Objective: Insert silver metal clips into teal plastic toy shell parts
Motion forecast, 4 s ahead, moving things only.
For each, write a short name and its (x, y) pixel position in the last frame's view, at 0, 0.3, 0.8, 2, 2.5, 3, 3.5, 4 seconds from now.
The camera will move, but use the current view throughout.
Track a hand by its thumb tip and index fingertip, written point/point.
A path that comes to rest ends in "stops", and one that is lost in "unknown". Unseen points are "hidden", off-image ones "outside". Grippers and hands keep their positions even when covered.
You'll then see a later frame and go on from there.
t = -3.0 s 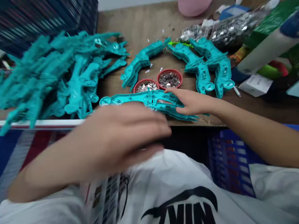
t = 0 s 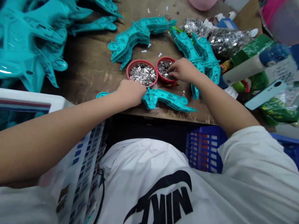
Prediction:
left hand: (140, 98)/(140, 95) (137, 99)/(139, 97) (137, 103)/(135, 99) (137, 103)/(129, 98) (139, 105)/(131, 96) (138, 103)/(137, 97) (141, 105)/(139, 99) (138, 105)/(138, 100)
right hand: (171, 74)/(166, 71) (169, 76)/(166, 76) (173, 68)/(169, 67) (171, 95)/(168, 99) (171, 95)/(169, 98) (146, 80)/(149, 80) (141, 78)/(143, 79) (144, 81)/(143, 82)

